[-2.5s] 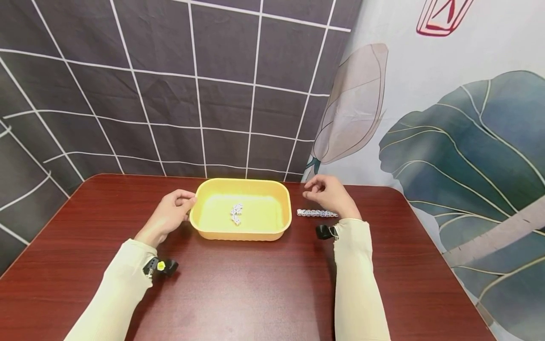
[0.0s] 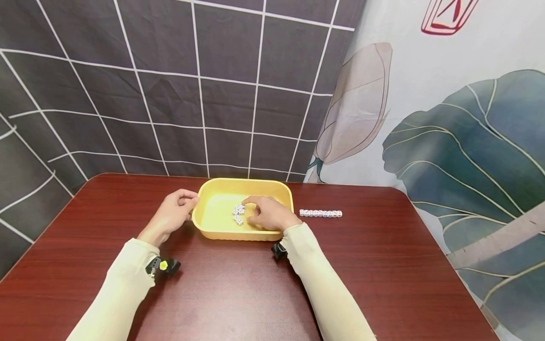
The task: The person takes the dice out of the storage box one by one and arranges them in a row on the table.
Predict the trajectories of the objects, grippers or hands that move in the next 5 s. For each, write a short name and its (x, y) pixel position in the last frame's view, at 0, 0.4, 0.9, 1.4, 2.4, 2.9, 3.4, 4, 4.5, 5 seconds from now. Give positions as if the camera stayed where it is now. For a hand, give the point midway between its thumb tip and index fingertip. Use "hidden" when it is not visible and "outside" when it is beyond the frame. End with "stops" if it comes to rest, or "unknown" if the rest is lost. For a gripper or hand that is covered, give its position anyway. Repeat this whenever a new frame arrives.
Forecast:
small white die: (243, 207) (244, 209) (252, 214) (254, 211) (264, 204) (270, 201) (277, 198) (286, 196) (296, 194) (305, 193)
right hand: (247, 212) (248, 215) (256, 217) (257, 215) (269, 208) (274, 205) (281, 202) (291, 200) (301, 199) (310, 198)

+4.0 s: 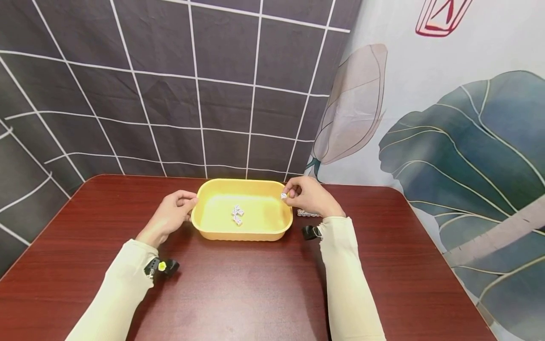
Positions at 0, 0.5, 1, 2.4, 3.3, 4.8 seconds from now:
small white die: (284, 196) (294, 194) (303, 193) (330, 194) (341, 202) (342, 213)
right hand: (289, 200) (298, 199) (307, 198) (337, 198) (347, 205) (348, 218)

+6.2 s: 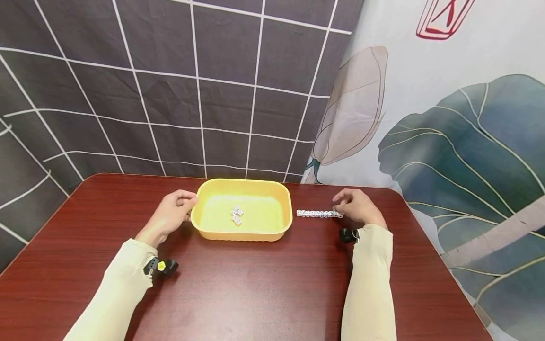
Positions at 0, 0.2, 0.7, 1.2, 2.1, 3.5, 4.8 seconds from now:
right hand: (339, 206) (335, 203) (323, 197) (312, 195) (294, 193) (265, 200) (251, 212)

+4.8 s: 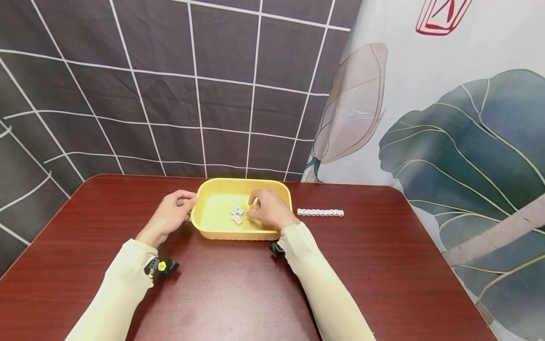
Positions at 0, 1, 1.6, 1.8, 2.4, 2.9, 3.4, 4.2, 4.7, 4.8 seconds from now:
small white die: (241, 212) (240, 214) (243, 214) (246, 212) (252, 207) (258, 202) (267, 197) (289, 191) (305, 192) (308, 192)
right hand: (251, 211) (246, 218) (248, 217) (250, 216) (255, 212) (262, 206) (272, 201) (295, 195) (312, 196) (315, 196)

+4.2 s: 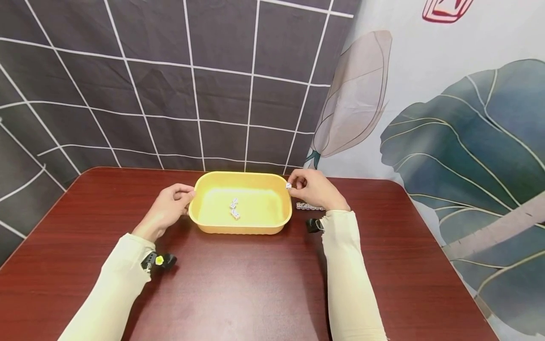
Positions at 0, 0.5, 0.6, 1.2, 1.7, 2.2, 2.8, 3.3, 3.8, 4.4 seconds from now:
small white die: (289, 186) (304, 187) (307, 187) (322, 189) (338, 194) (346, 200) (345, 206) stops
right hand: (294, 190) (311, 190) (314, 191) (330, 192) (344, 196) (352, 203) (352, 210) (347, 205) (337, 192) (317, 185)

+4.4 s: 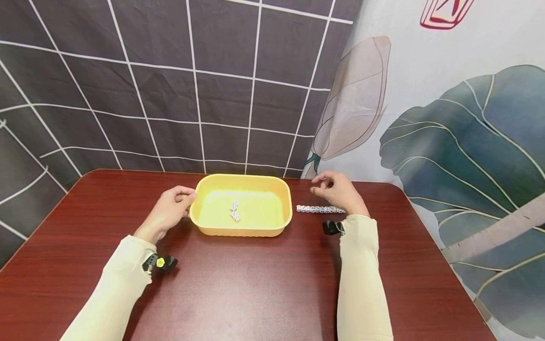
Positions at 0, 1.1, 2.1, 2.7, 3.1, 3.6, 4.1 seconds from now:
small white die: (238, 219) (238, 219) (238, 219) (238, 216) (244, 213) (249, 207) (256, 203)
right hand: (317, 187) (276, 193) (245, 217) (245, 221) (248, 218) (254, 212) (262, 207)

